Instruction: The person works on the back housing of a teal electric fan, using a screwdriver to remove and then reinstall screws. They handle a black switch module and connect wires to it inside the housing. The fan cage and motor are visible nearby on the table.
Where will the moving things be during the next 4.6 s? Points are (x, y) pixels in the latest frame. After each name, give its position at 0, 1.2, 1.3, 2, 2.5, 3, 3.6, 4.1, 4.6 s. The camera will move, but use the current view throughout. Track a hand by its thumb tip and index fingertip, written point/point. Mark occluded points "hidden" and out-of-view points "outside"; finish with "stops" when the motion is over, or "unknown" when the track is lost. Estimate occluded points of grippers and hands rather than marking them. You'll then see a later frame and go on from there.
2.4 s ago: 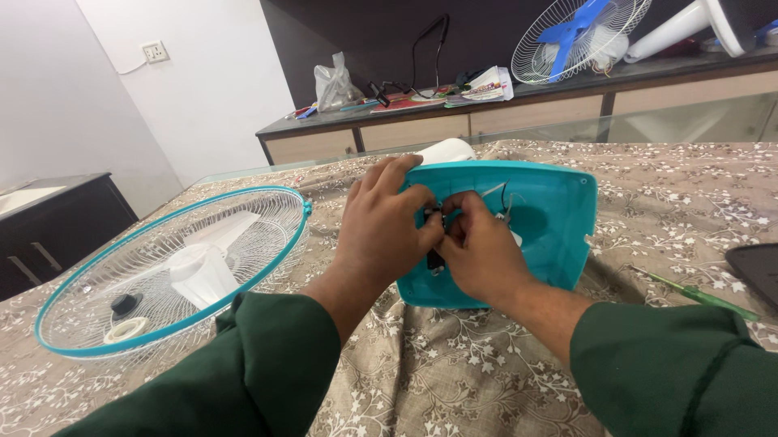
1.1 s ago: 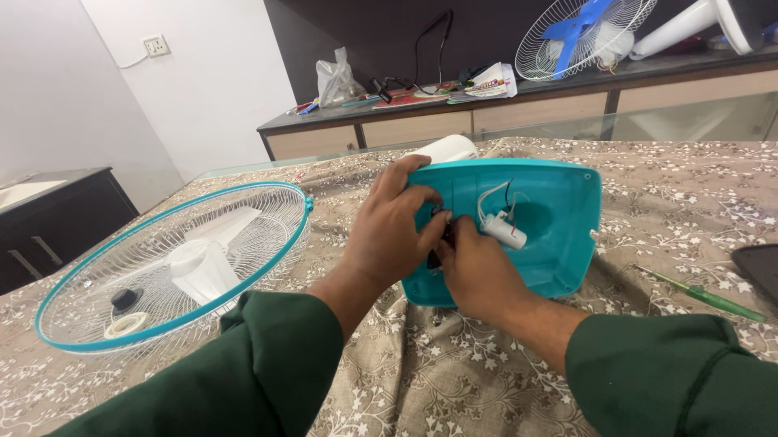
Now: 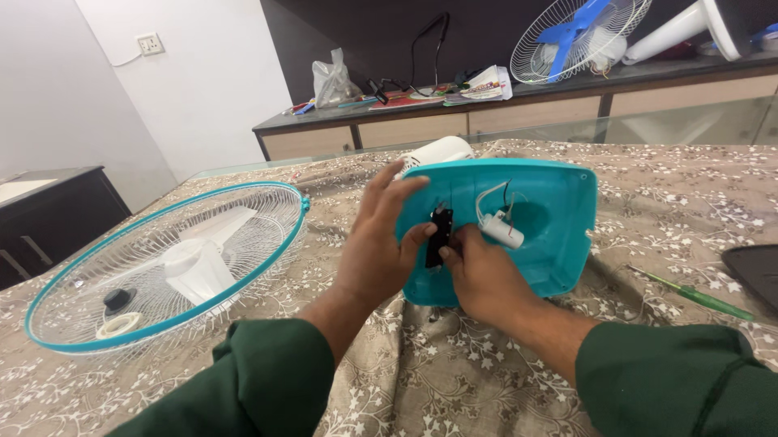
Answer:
left hand: (431, 226)/(419, 181) (434, 288)/(427, 278) (431, 288)/(428, 277) (429, 294)/(433, 278) (437, 294)/(435, 275) (440, 281)/(435, 273) (441, 286)/(439, 279) (409, 323)/(412, 313) (426, 324)/(418, 322)
right hand: (443, 249)/(453, 243) (447, 240)/(453, 246) (447, 240)/(452, 245) (447, 240)/(449, 246) (449, 242)/(457, 246) (452, 243)/(457, 242) (456, 249)/(462, 242) (519, 282)/(467, 314) (510, 338)/(470, 313)

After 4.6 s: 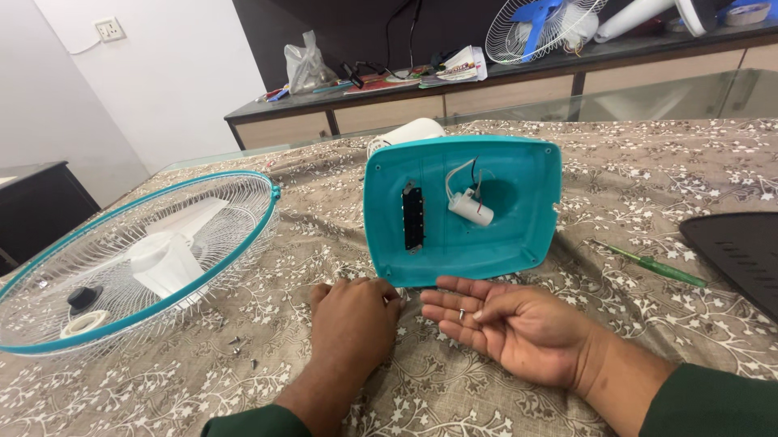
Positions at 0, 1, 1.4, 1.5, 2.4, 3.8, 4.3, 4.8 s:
small metal screw: (462, 314) (470, 300) (452, 293) hidden hidden hidden hidden hidden
left hand: (398, 303)/(391, 301) (407, 327)/(418, 323) (386, 296)/(398, 301) (379, 277)/(389, 283) (376, 243)/(375, 237) (339, 232)/(351, 226) (353, 240)/(365, 236) (347, 283)/(341, 277)
right hand: (479, 310)/(441, 289) (483, 291)/(464, 299) (465, 293)/(455, 294) (454, 270)/(448, 274) (411, 191)/(413, 188) stops

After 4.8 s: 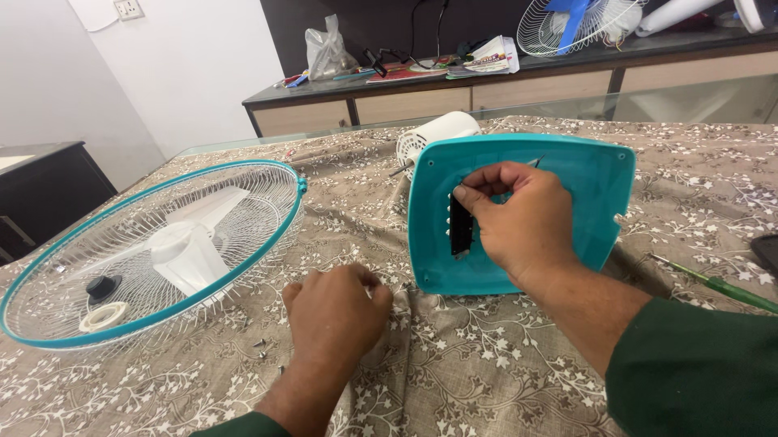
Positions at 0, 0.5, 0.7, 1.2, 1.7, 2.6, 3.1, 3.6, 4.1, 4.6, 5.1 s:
green screwdriver: (716, 283) (716, 283) (716, 283) (716, 283) (716, 283) (753, 213) (570, 229) (500, 221) (505, 221) (509, 222) (507, 230)
left hand: (381, 290)/(373, 283) (453, 191)/(441, 162) (456, 193)/(443, 170) (457, 194)/(438, 167) (456, 191)/(433, 162) (455, 194)/(430, 166) (452, 195)/(428, 166) (454, 195)/(430, 168) stops
right hand: (459, 192)/(466, 189) (463, 193)/(467, 190) (466, 192)/(466, 188) (469, 191)/(467, 188) (553, 213)/(557, 197) (760, 237)/(768, 227) (563, 252)/(576, 225) (494, 234)/(502, 222) (497, 228)/(504, 217) (501, 228)/(499, 204) (508, 213)/(504, 225)

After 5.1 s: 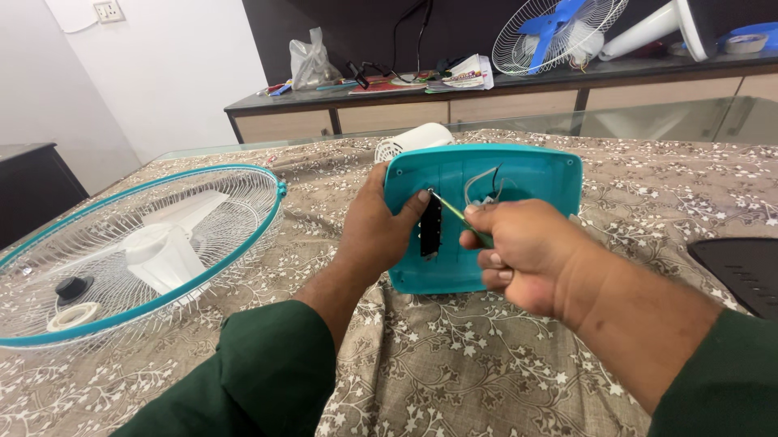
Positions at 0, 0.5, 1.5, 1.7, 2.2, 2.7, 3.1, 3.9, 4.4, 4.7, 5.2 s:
green screwdriver: (472, 227) (463, 226) (455, 223) (457, 235) (460, 238) (459, 233) (451, 215) (462, 236) (462, 239) (461, 235) (456, 236)
right hand: (474, 212)/(471, 224) (465, 208)/(454, 230) (444, 216)/(446, 231) (445, 218)/(436, 229) (450, 221)/(437, 231) (454, 218)/(443, 228) (449, 211)/(458, 224) (446, 205)/(442, 220) (451, 208)/(451, 225) (440, 206)/(444, 219) (435, 213)/(441, 227)

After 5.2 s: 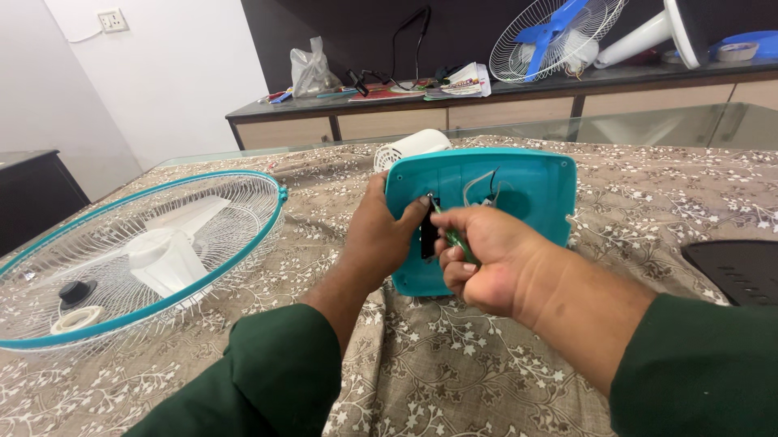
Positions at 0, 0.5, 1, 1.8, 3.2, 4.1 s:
left hand: (425, 200)/(400, 177) (424, 199)/(407, 187) stops
right hand: (435, 216)/(441, 229) (434, 215)/(442, 227) (436, 210)/(441, 225) (455, 206)/(446, 222) (441, 213)/(444, 227) (445, 203)/(443, 208)

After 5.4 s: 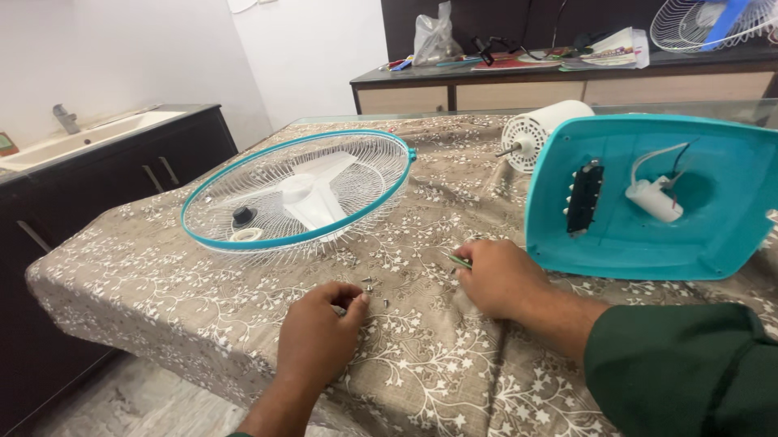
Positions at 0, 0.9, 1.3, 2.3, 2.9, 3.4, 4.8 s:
green screwdriver: (464, 262) (554, 259) (632, 257) (606, 248) (605, 247) (605, 244) (617, 282)
small metal screw: (365, 291) hidden hidden (570, 239) stops
left hand: (363, 299)/(357, 297) (424, 265)/(401, 242) (564, 249)/(505, 205) (562, 240)/(535, 229) stops
right hand: (457, 272)/(456, 255) (531, 275)/(541, 275) (598, 267)/(596, 263) (574, 246)/(573, 243) (570, 244)/(575, 248) (572, 243)/(578, 245) (599, 286)/(596, 264)

